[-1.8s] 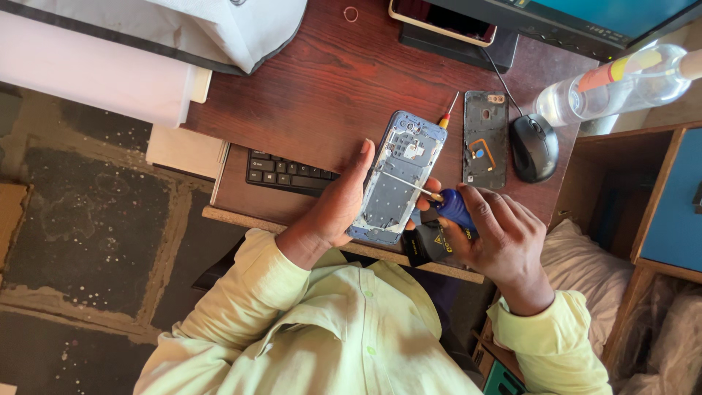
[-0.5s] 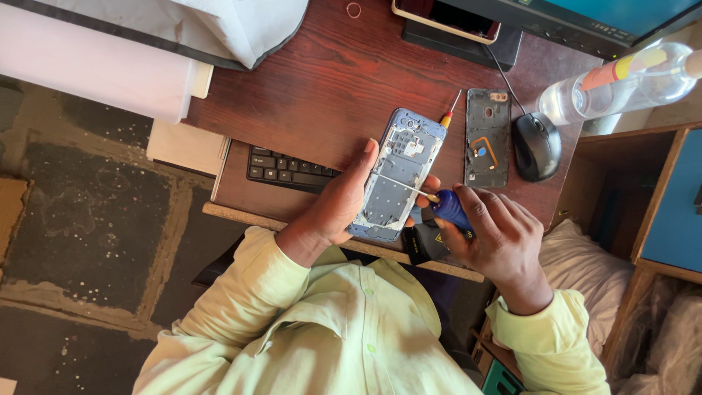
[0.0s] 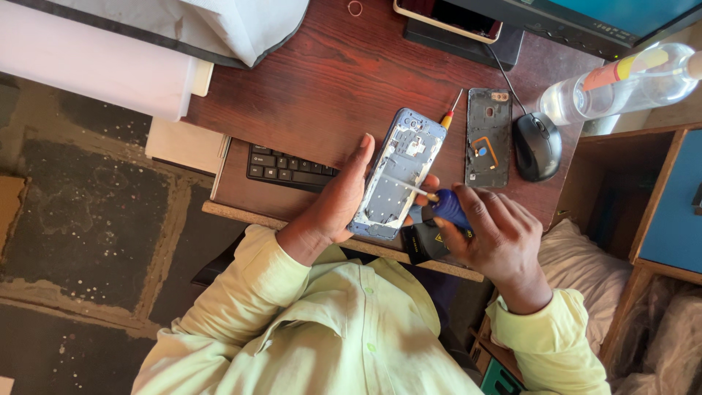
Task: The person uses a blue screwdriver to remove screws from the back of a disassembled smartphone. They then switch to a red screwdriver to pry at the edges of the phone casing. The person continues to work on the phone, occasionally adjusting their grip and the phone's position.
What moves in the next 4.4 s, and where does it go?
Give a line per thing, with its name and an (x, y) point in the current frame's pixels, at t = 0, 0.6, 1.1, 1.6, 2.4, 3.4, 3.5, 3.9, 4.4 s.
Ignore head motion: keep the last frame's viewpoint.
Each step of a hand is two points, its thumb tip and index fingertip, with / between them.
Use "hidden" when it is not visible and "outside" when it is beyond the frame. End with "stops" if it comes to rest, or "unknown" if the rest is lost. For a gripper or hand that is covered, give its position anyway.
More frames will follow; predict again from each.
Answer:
blue disassembled smartphone: (397, 174) (391, 162) (390, 159) (390, 160) (392, 162) (390, 156) (388, 153) stops
blue electric screwdriver: (453, 208) (443, 215) (443, 213) (443, 214) (441, 210) (438, 219) stops
left hand: (364, 135)/(425, 153) (354, 124)/(414, 138) (353, 127)/(411, 135) (354, 126)/(411, 136) (352, 121)/(420, 137) (353, 122)/(409, 130) (353, 122)/(407, 129) (358, 125)/(401, 127) (358, 127)/(404, 130)
right hand: (436, 217)/(457, 185) (435, 226)/(455, 194) (436, 223)/(453, 190) (434, 223)/(452, 191) (431, 219)/(449, 188) (427, 229)/(446, 195) stops

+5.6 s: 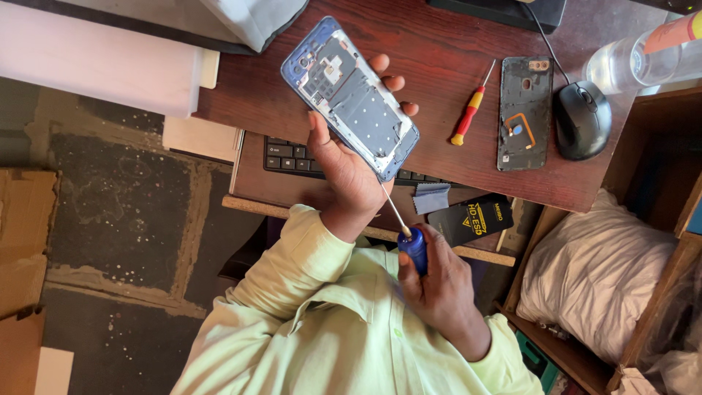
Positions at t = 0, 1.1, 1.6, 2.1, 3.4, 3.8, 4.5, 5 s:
blue disassembled smartphone: (350, 99) (343, 106) (344, 103) (347, 97) (384, 111) (394, 116) (404, 122) (407, 126)
blue electric screwdriver: (414, 250) (406, 255) (405, 255) (414, 250) (463, 237) (452, 233) (453, 227) (454, 224)
left hand: (305, 114)/(352, 64) (298, 128)/(343, 70) (298, 124)/(345, 67) (300, 114)/(349, 61) (346, 87)/(395, 64) (358, 93)/(407, 71) (367, 98)/(420, 86) (371, 101)/(422, 90)
right hand: (402, 254)/(419, 225) (393, 259)/(412, 232) (393, 261)/(411, 234) (404, 253)/(421, 227) (451, 247)/(474, 211) (439, 245)/(462, 203) (442, 240)/(462, 201) (442, 235)/(463, 198)

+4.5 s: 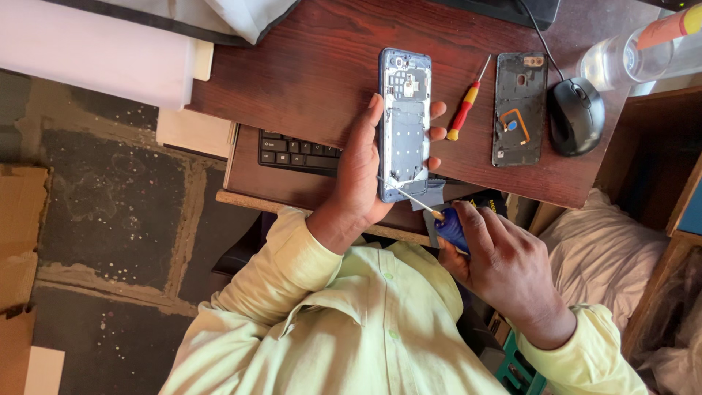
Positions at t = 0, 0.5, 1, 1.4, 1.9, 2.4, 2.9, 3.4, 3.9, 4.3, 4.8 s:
blue disassembled smartphone: (405, 124) (407, 128) (406, 125) (395, 120) (379, 115) (378, 114) (380, 115) (382, 117) (382, 116) (383, 117) (389, 116)
blue electric screwdriver: (452, 228) (452, 225) (450, 230) (447, 241) (436, 247) (433, 249) (429, 245) (429, 250) (428, 248) (428, 246) (440, 251)
left hand: (369, 99)/(421, 89) (373, 102)/(423, 93) (371, 100)/(423, 90) (356, 101)/(406, 78) (336, 104)/(383, 73) (333, 105)/(382, 69) (336, 106)/(383, 71) (336, 105)/(386, 71) (336, 107)/(384, 71) (338, 106)/(387, 72) (343, 99)/(400, 75)
right hand: (440, 241)/(461, 203) (440, 236)/(462, 199) (438, 242)/(460, 203) (436, 252)/(458, 215) (423, 256)/(445, 220) (421, 256)/(443, 221) (417, 254)/(440, 221) (418, 260)/(440, 224) (417, 259)/(439, 225) (417, 257)/(439, 223) (427, 258)/(447, 226)

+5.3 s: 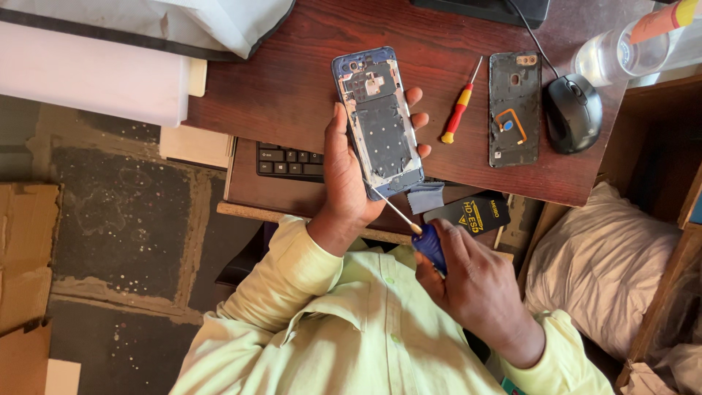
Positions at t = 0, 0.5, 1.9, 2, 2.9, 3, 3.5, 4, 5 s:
blue disassembled smartphone: (378, 122) (379, 115) (397, 94) (397, 94) (397, 94) (397, 94) (392, 96) (404, 106) (404, 106)
blue electric screwdriver: (430, 246) (441, 253) (451, 260) (450, 267) (509, 287) (502, 276) (472, 281) (472, 270) (431, 220)
left hand: (333, 106)/(390, 80) (335, 101)/(390, 75) (393, 206)/(396, 198) (388, 213)/(386, 207) (218, 215)/(211, 216) (215, 198)/(216, 190) (387, 99)/(388, 87) (334, 116)/(333, 105) (266, 209)/(275, 205)
right hand: (417, 255)/(435, 222) (429, 261)/(444, 228) (439, 271)/(445, 241) (441, 279)/(446, 246) (514, 284)/(492, 261) (506, 268)/(485, 249) (478, 270)/(459, 253) (486, 258)/(457, 240) (443, 212)/(431, 179)

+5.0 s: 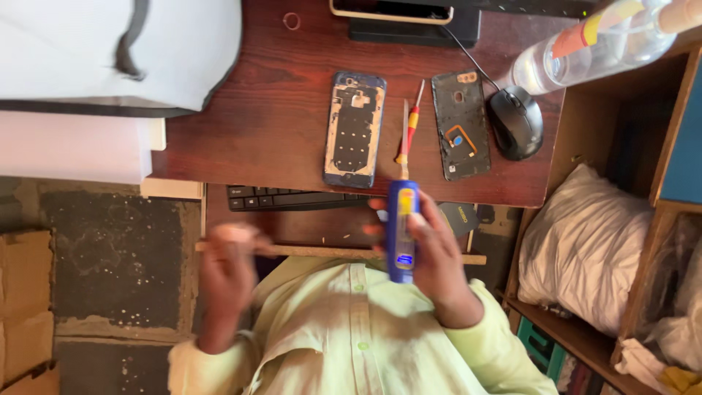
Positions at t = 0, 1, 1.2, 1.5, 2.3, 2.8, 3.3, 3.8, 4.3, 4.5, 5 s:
blue electric screwdriver: (403, 227) (270, 103) (254, 85) (269, 76) (302, 70) (269, 72) (254, 63) stops
red and yellow screwdriver: (412, 124) (418, 122) (422, 116) (451, 145) (394, 191) (387, 189) (383, 185) (385, 171) (386, 176) (382, 172) (382, 162)
left hand: (237, 233)/(248, 227) (283, 127)/(251, 114) (266, 113)/(232, 99) (338, 165)/(314, 145) (330, 95)/(301, 59) (295, 93)/(255, 66) (362, 182)/(354, 152) (365, 178)/(352, 149) (366, 175)/(353, 146) (369, 174)/(356, 143) (369, 174)/(341, 119)
right hand: (411, 219)/(398, 187) (399, 161)/(406, 139) (419, 152)/(417, 141) (447, 169)/(461, 160) (394, 201)/(427, 192) (391, 195)/(425, 188) (386, 193)/(419, 185) (399, 176)/(420, 159) (391, 182)/(410, 164) (389, 183)/(414, 162) (406, 166)/(422, 144)

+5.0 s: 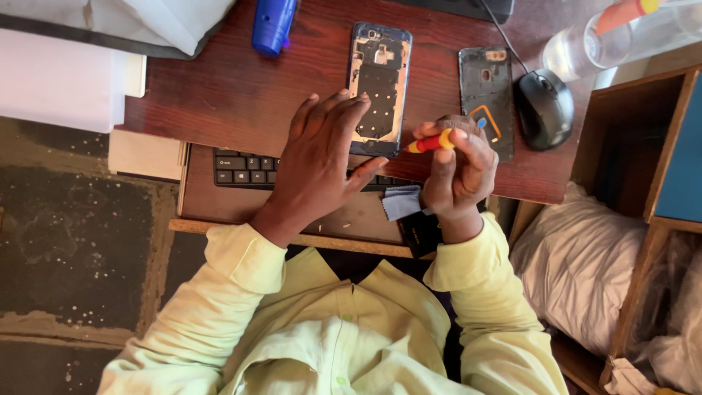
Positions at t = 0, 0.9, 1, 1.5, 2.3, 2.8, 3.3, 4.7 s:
blue disassembled smartphone: (377, 90) (377, 90) (377, 90) (377, 90) (377, 90) (377, 90) (377, 90) (369, 71)
red and yellow screwdriver: (430, 143) (436, 143) (438, 141) (441, 145) (437, 148) (436, 144) (436, 143) (524, 150)
left hand: (384, 160)/(362, 97) (384, 157)/(366, 96) (384, 158)/(366, 97) (383, 157)/(366, 98) (384, 160)/(366, 100) (384, 158)/(365, 98) (384, 157)/(365, 97) (368, 143)/(364, 132)
right hand: (433, 152)/(455, 129) (436, 152)/(471, 132) (440, 151)/(475, 130) (435, 154)/(478, 138) (431, 154)/(472, 141) (439, 156)/(471, 137) (439, 154)/(473, 137) (536, 167)/(585, 146)

